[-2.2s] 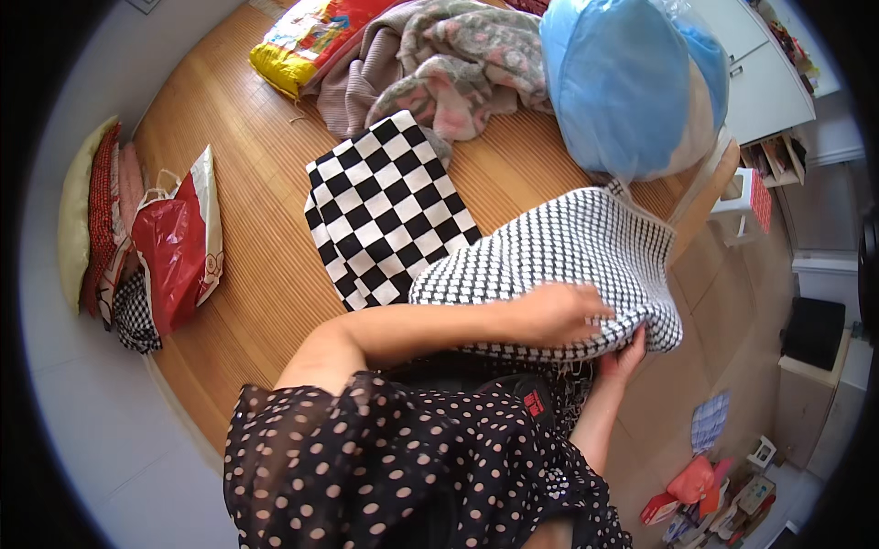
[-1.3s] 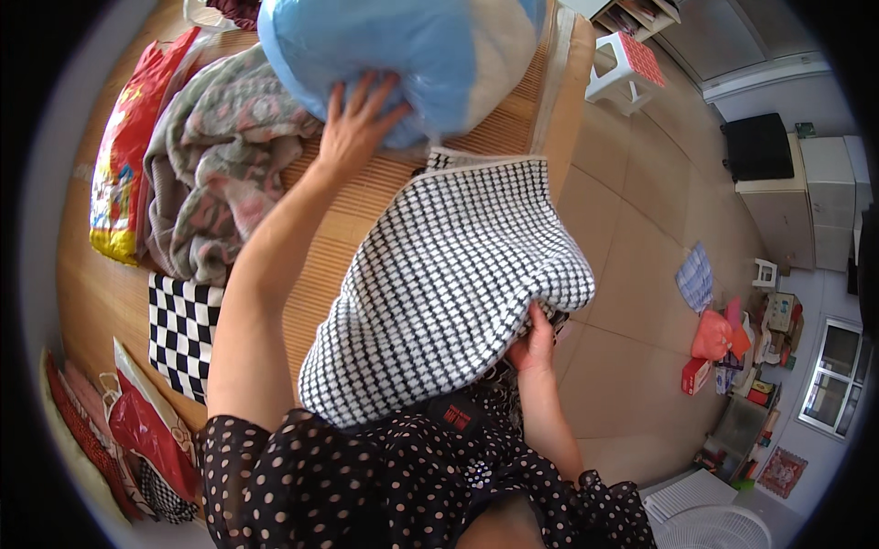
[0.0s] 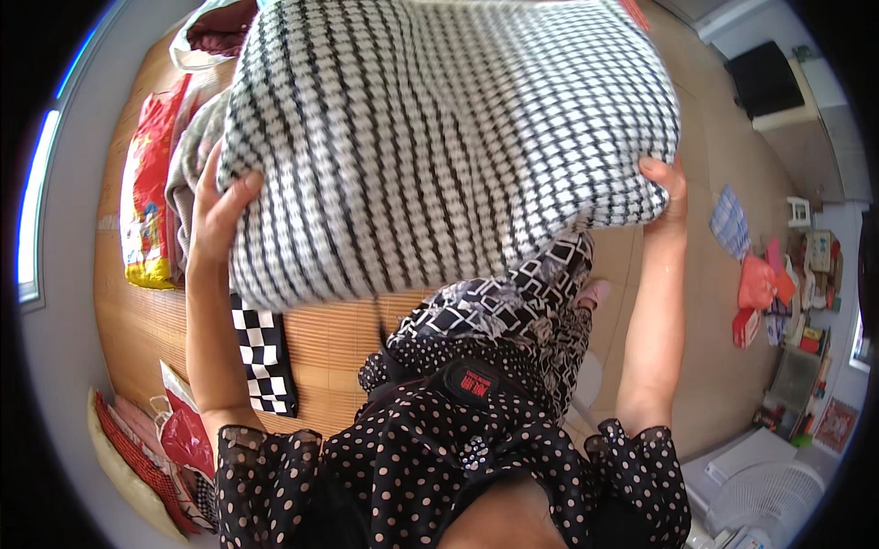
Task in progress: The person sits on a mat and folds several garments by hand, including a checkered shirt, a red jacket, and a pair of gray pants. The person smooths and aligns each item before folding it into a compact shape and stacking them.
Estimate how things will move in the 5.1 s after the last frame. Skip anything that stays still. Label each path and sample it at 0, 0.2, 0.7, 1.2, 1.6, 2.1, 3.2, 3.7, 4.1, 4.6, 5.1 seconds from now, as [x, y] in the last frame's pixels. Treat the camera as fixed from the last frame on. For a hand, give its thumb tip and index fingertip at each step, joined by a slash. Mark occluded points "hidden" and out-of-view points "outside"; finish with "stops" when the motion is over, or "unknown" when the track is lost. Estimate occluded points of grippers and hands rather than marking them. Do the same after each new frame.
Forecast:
black-and-white knit cardigan with black collar: [446, 144] [438, 130] [429, 160] [438, 236] [435, 235] [440, 228] [444, 246] [445, 253] [437, 254] [454, 255] [450, 256]
left hand: [256, 177]/[250, 130] [295, 169]/[281, 142] [290, 160]/[295, 151] [317, 328]/[328, 329] [345, 238]/[345, 221] [394, 234]/[399, 221] [429, 184]/[427, 189] [423, 338]/[423, 317] [345, 302]/[359, 279] [364, 277]/[382, 268] [432, 275]/[445, 278]
right hand: [649, 164]/[640, 116] [569, 171]/[571, 154] [566, 139]/[562, 125] [626, 309]/[618, 306] [476, 209]/[472, 187] [606, 104]/[584, 100] [564, 297]/[561, 279] [586, 362]/[581, 347] [608, 356]/[592, 301] [648, 318]/[623, 278] [507, 401]/[517, 385]

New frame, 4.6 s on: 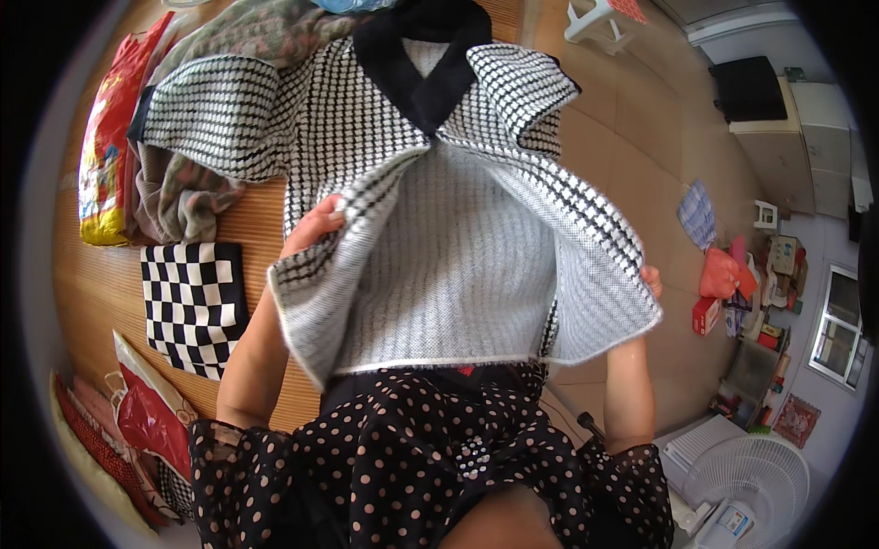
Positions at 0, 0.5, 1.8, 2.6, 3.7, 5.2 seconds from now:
black-and-white knit cardigan with black collar: [439, 199] [432, 203] [430, 212] [429, 210] [429, 211] [413, 181]
left hand: [341, 215]/[362, 207] [414, 219]/[425, 227] [430, 242]/[432, 214] [429, 234]/[430, 217] [425, 240]/[425, 233] [429, 289]/[434, 263]
right hand: [640, 274]/[615, 233] [496, 356]/[506, 339] [471, 276]/[464, 256] [468, 265]/[456, 237] [465, 265]/[452, 233] [505, 246]/[499, 232]

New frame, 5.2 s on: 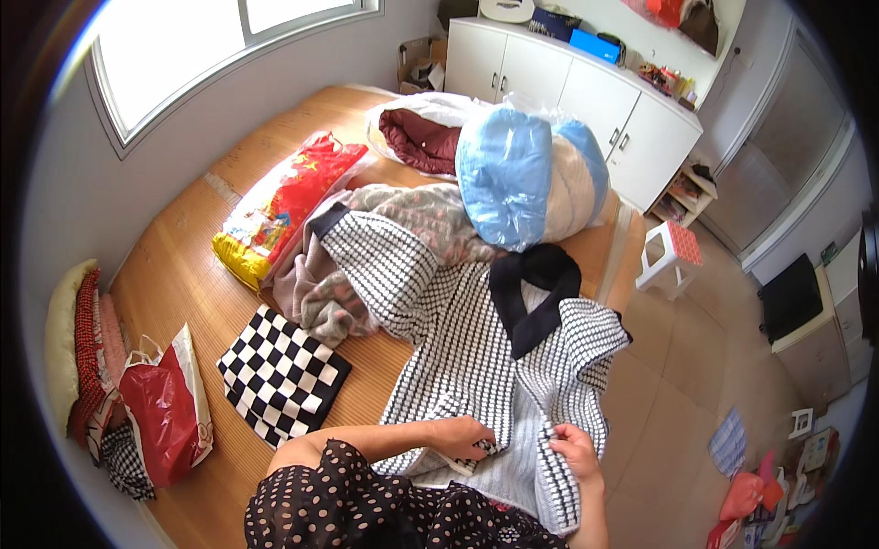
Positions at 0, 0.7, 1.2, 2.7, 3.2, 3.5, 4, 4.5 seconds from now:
black-and-white knit cardigan with black collar: [497, 384] [504, 385] [517, 397] [502, 398] [515, 400] [515, 406] [512, 404] [504, 401]
left hand: [485, 457]/[493, 444] [523, 488]/[533, 480] [524, 470]/[537, 457] [480, 339]/[484, 342] [515, 353]/[521, 347] [501, 434]/[508, 423] [507, 419]/[509, 414] [510, 378]/[505, 369]
right hand: [549, 443]/[547, 434] [627, 408]/[615, 401] [671, 386]/[655, 378] [551, 456]/[541, 452] [639, 437]/[625, 418] [633, 440]/[621, 425] [611, 447]/[604, 436] [522, 481]/[523, 461]

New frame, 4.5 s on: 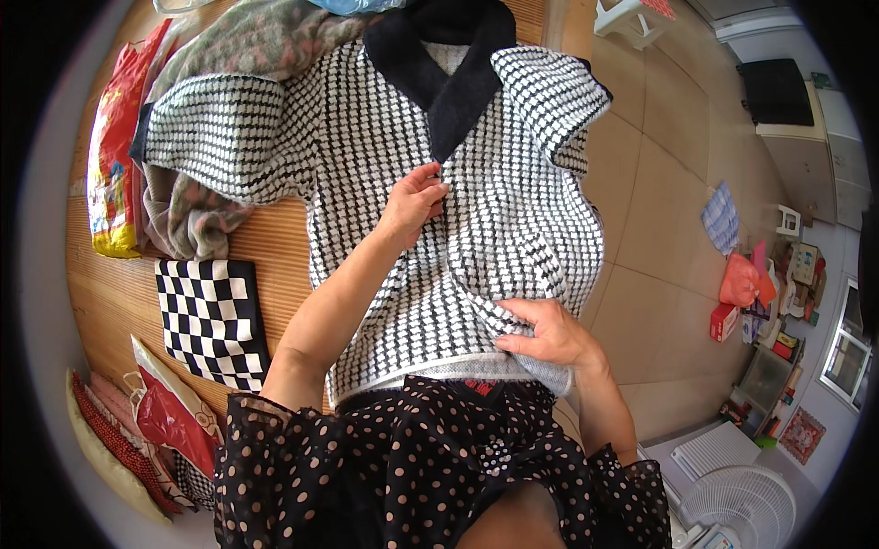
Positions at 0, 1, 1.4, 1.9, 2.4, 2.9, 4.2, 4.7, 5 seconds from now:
black-and-white knit cardigan with black collar: [450, 213] [452, 201] [448, 199] [447, 199] [451, 205] [445, 197] [480, 172] [476, 178] [452, 137]
left hand: [447, 181]/[440, 167] [440, 152]/[444, 145] [446, 126]/[449, 116] [447, 134]/[446, 116] [440, 135]/[434, 124] [331, 108]/[327, 93] [429, 96]/[422, 78] [429, 82]/[438, 64] outside
right hand: [500, 344]/[495, 306] [501, 342]/[493, 310] [500, 344]/[492, 313] [501, 343]/[491, 312] [511, 358]/[497, 320] [618, 179]/[605, 169] [564, 145]/[571, 132] [578, 151]/[591, 133] [620, 107]/[630, 89]

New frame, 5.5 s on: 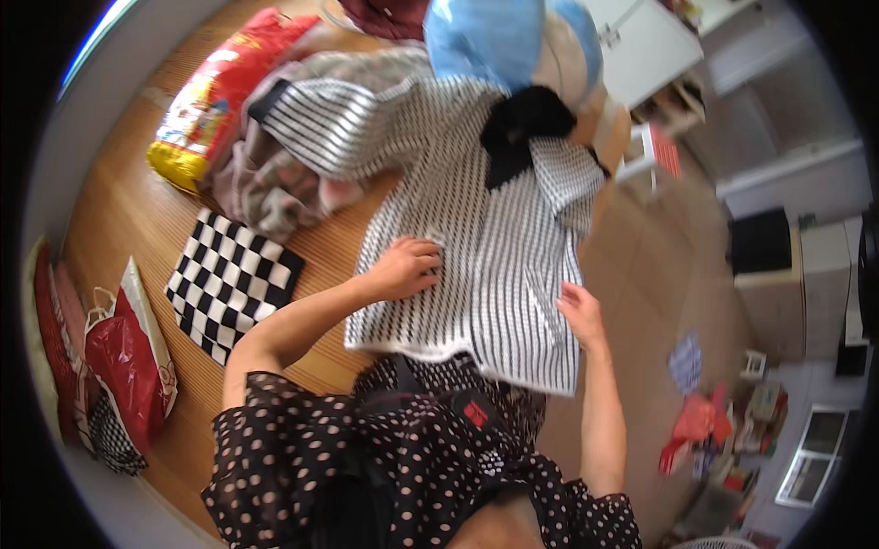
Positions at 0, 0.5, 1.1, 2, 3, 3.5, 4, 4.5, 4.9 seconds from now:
black-and-white knit cardigan with black collar: [478, 233] [483, 245] [489, 242] [477, 254] [480, 242] [489, 228] [491, 234] [479, 241] [476, 241]
left hand: [435, 279]/[442, 261] [456, 370]/[465, 335] [452, 369]/[457, 363] [468, 275]/[480, 261] [338, 166]/[341, 169] [316, 158]/[308, 161] [499, 119]/[497, 100] [488, 68]/[484, 68] [336, 176]/[337, 175]
right hand: [555, 301]/[560, 282] [511, 353]/[504, 340] [486, 372]/[480, 354] [556, 405]/[554, 395] [680, 249]/[674, 242] [596, 176]/[607, 169] [588, 227]/[596, 227] [578, 248]/[574, 253] [585, 274]/[590, 271]

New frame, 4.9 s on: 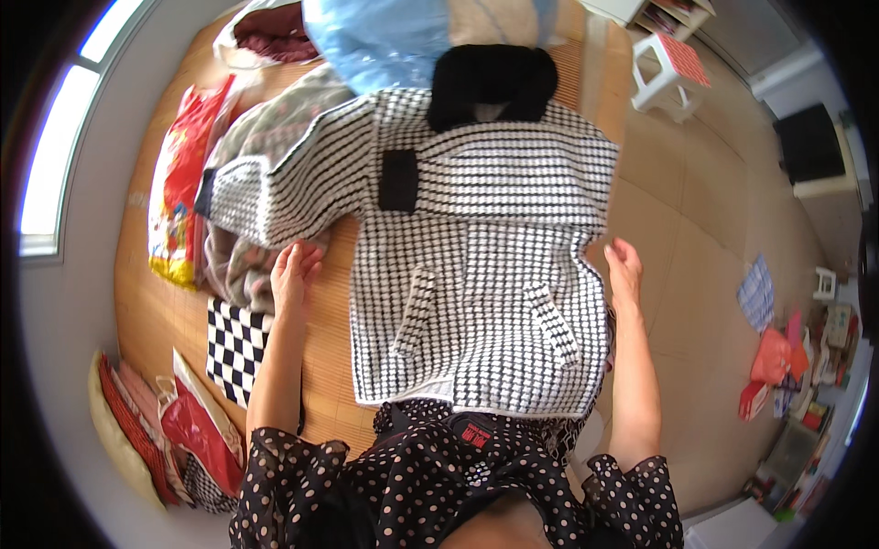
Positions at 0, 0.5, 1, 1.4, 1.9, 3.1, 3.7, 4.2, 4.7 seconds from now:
black-and-white knit cardigan with black collar: [474, 240] [474, 248] [488, 254] [483, 250] [476, 257] [463, 297] [462, 310] [464, 314] [472, 280]
left hand: [294, 241]/[299, 235] [257, 220]/[254, 227] [348, 184]/[327, 170] [371, 302]/[395, 286] [374, 363]/[388, 339] [432, 411]/[439, 385] [455, 402]/[458, 380] [457, 432]/[462, 420] [365, 382]/[384, 369]
right hand: [607, 247]/[614, 240] [611, 299]/[612, 287] [608, 331]/[614, 318] [606, 366]/[617, 343] [601, 372]/[599, 360] [497, 423]/[489, 409] [610, 363]/[594, 338] [488, 414]/[473, 396] [581, 402]/[555, 385]

